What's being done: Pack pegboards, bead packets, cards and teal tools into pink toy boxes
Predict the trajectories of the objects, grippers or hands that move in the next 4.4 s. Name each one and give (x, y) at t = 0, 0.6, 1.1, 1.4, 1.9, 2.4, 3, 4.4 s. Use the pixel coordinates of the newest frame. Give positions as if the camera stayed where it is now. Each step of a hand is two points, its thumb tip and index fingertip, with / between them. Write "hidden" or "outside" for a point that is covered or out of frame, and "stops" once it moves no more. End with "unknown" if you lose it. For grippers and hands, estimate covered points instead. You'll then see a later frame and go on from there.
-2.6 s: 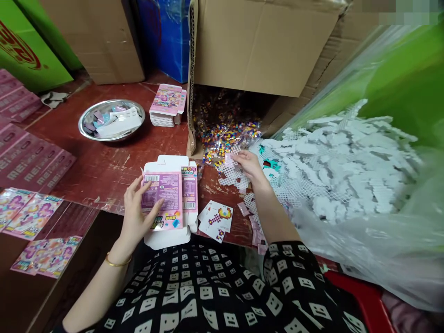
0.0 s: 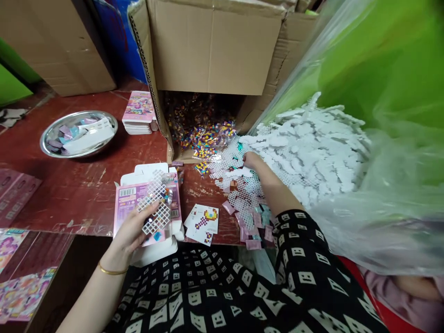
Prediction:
white pegboard: (155, 203) (174, 202) (169, 217) (167, 217) (166, 215) (167, 210) (170, 228) (101, 236)
packet of coloured beads: (166, 196) (165, 193) (157, 209) (155, 208) (154, 208) (153, 201) hidden (90, 240)
teal T-shaped tool: (242, 155) (191, 193) (164, 203) (165, 200) (165, 199) (158, 196) (166, 194) (112, 247)
white pattern card: (205, 219) (205, 219) (205, 219) (202, 220) (198, 219) (188, 200) (160, 208) (27, 270)
left hand: (161, 203)/(163, 198) (172, 202)/(174, 193) (169, 211)/(166, 199) (167, 211)/(164, 197) (166, 211)/(164, 199) (160, 202)/(160, 194) (167, 206)/(164, 195) (132, 249)/(106, 223)
right hand: (243, 163)/(242, 161) (194, 172)/(197, 168) (198, 218)/(202, 198) (204, 211)/(212, 212) (203, 204)/(210, 206) (200, 192)/(204, 193) (177, 196)/(184, 200) (115, 252)/(92, 241)

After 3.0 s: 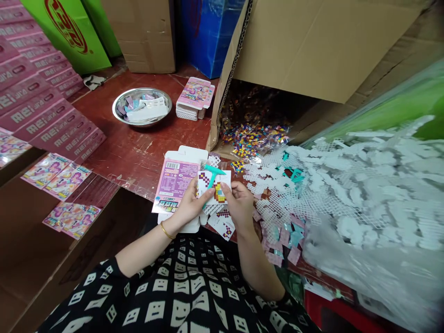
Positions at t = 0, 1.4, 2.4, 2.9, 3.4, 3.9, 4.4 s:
pink toy box: (175, 183) (182, 173) (184, 180) (179, 185) (174, 180) (181, 185) (126, 156)
pink toy box: (183, 164) (183, 164) (183, 164) (183, 164) (183, 164) (183, 164) (181, 185)
white pegboard: (210, 207) (174, 190) hidden hidden hidden hidden hidden
teal T-shaped tool: (213, 177) (183, 201) (192, 187) hidden hidden hidden hidden
white pattern card: (214, 186) (176, 193) hidden hidden hidden hidden hidden
left hand: (213, 187)/(209, 177) (185, 211)/(168, 182) (182, 197)/(164, 175) (179, 201)/(175, 187) (169, 190)/(174, 183) (186, 204)/(163, 180) (115, 154)/(118, 152)
right hand: (223, 182)/(225, 188) (181, 206)/(170, 191) (203, 194)/(205, 174) (194, 202)/(192, 178) (198, 190)/(178, 179) (195, 200)/(180, 192) (195, 178)/(197, 170)

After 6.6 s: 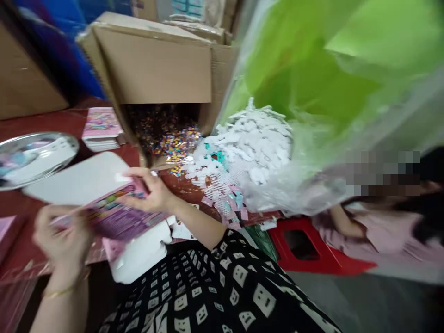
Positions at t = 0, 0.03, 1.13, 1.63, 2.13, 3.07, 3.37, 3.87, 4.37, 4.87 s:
pink toy box: (111, 211) (115, 210) (103, 209) (97, 260) (55, 252) (112, 227) (110, 228) (117, 231) stops
white pattern card: (192, 222) (192, 222) (192, 222) (192, 222) (192, 222) (192, 222) (192, 222) (188, 217) (183, 160) (199, 154)
left hand: (95, 202)/(91, 212) (95, 202)/(91, 212) (128, 215)/(105, 212) unknown
right hand: (119, 202)/(121, 174) (121, 202)/(126, 177) (138, 218)/(118, 204) (159, 201)/(156, 208) (172, 170)/(171, 170) (129, 191)/(135, 189) (153, 186)/(154, 178) (186, 208)/(189, 208) (185, 156)/(188, 157) (198, 151)/(201, 147)

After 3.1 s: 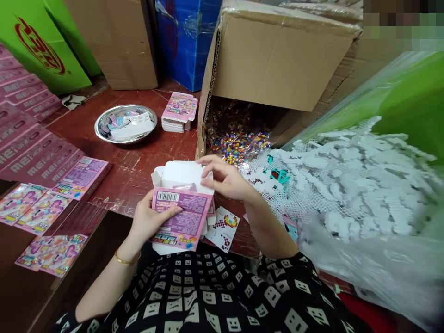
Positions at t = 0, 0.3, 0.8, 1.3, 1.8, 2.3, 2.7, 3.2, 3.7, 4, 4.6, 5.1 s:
pink toy box: (180, 215) (173, 210) (177, 216) stops
white pattern card: (225, 226) (225, 226) (224, 223) (239, 163) (262, 165) (259, 174) (193, 198) (189, 197) (192, 191) (195, 195) (190, 195) (187, 196)
packet of coloured beads: hidden hidden hidden hidden (232, 169) (220, 183) (187, 225) (188, 219) (192, 210) (197, 214) (191, 213) (187, 218)
teal T-shaped tool: hidden hidden hidden hidden hidden hidden hidden (277, 172) (278, 155) (195, 190) (189, 186) (186, 190)
left hand: (181, 206)/(169, 199) (174, 198)/(161, 191) (212, 163)/(207, 152) (229, 153)/(225, 137) (221, 174)/(220, 161) (224, 187)/(225, 176) (197, 208)/(187, 199) (190, 200)/(189, 197) (192, 192)/(190, 186) (195, 194)/(193, 187) (192, 198)/(186, 190) (190, 201)/(183, 192)
right hand: (199, 184)/(203, 184) (213, 185)/(215, 175) (226, 214)/(230, 217) (244, 160)/(246, 163) (263, 161)/(270, 158) (260, 168)/(260, 167) (244, 175)/(245, 173) (273, 174)/(283, 169) (280, 150)/(285, 145) (196, 178)/(193, 172) (233, 191)/(235, 183) (261, 189)/(270, 183)

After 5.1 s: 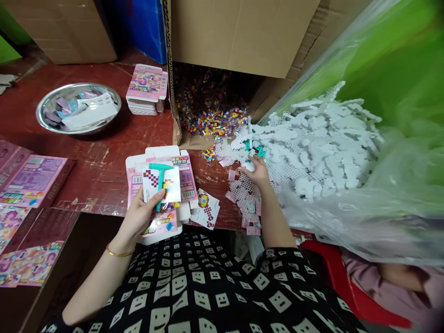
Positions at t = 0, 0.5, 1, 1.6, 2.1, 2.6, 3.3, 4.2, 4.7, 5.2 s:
white pattern card: (162, 185) (169, 188) (164, 189) (189, 205) (189, 203) (164, 187) (163, 186) (171, 190) (158, 185) (159, 185)
packet of coloured beads: (165, 207) (171, 211) (169, 212) (192, 230) (191, 227) (170, 210) (165, 207) (172, 209) (164, 207) (165, 207)
teal T-shaped tool: (160, 179) (168, 182) (163, 183) (188, 199) (188, 197) (163, 177) (162, 178) (173, 180) (160, 177) (161, 177)
left hand: (165, 189)/(159, 181) (174, 194)/(168, 184) (169, 196)/(162, 185) (191, 212)/(186, 203) (191, 211)/(185, 204) (167, 194)/(161, 182) (163, 190)/(161, 182) (169, 194)/(166, 184) (159, 190)/(160, 184) (158, 190)/(159, 186)
right hand: (240, 166)/(248, 159) (239, 214)/(247, 201) (244, 198)/(250, 185) (252, 198)/(268, 196) (245, 203)/(265, 200) (229, 175)/(229, 175) (189, 137)/(192, 141) (175, 170)/(175, 162) (222, 166)/(225, 168) (232, 158)/(235, 161)

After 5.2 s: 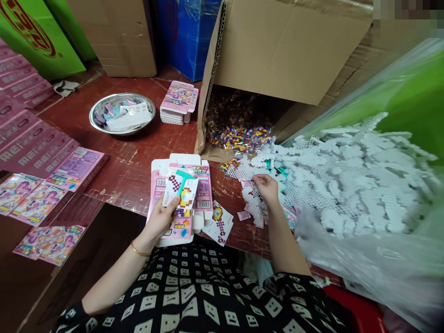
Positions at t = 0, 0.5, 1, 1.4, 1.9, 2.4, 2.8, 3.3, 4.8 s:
pink toy box: (166, 202) (166, 202) (166, 202) (166, 202) (166, 202) (166, 202) (166, 202) (174, 207) (172, 197)
white pattern card: (180, 190) (184, 194) (186, 210) (184, 206) (184, 194) (178, 202) (180, 193) (187, 150) hidden
packet of coloured beads: (182, 212) (182, 214) (179, 224) (183, 219) (186, 214) (188, 195) (189, 181) (190, 165) hidden
teal T-shaped tool: (183, 182) (186, 184) (196, 205) (191, 199) (188, 185) (188, 198) (187, 191) (184, 155) hidden
white pegboard: (246, 171) (243, 169) (245, 170) (246, 176) (243, 178) (184, 190) (185, 188) (196, 145) hidden
left hand: (180, 195)/(179, 191) (183, 198)/(180, 191) (182, 219)/(179, 206) (182, 214)/(176, 204) (185, 198)/(180, 192) (190, 211)/(182, 198) (185, 207)/(180, 187) (176, 201)/(158, 179) (173, 218)/(162, 202)
right hand: (251, 175)/(254, 178) (251, 177)/(250, 166) (253, 176)/(251, 171) (254, 179)/(253, 178) (241, 186)/(243, 183) (186, 206)/(193, 203) (183, 195)/(189, 172) (191, 142)/(196, 138) (174, 227)/(172, 210)

